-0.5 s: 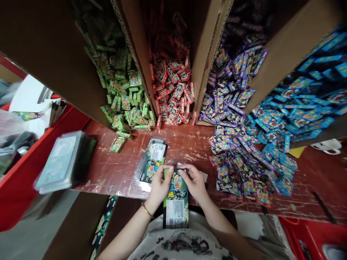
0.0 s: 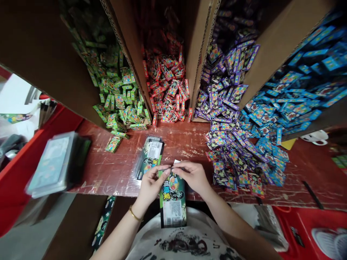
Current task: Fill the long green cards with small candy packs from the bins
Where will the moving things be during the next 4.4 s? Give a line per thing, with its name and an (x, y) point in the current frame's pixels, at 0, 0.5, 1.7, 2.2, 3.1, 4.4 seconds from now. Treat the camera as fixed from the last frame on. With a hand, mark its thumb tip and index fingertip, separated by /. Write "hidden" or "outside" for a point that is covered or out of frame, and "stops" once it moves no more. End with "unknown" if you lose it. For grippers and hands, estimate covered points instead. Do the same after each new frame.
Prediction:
long green printed card: (173, 198) (173, 197) (147, 159) stops
white label sheet: (178, 164) (178, 164) (193, 173) (194, 171) (191, 170) (196, 167)
left hand: (169, 171)/(169, 168) (170, 170)/(171, 169) (186, 182)/(188, 164) (191, 169)/(190, 166) (187, 157)/(183, 157) (184, 153)/(180, 158)
right hand: (174, 170)/(173, 168) (175, 171)/(173, 170) (194, 155)/(195, 144) (204, 166)/(206, 167) (206, 157)/(205, 162) (215, 155)/(213, 160)

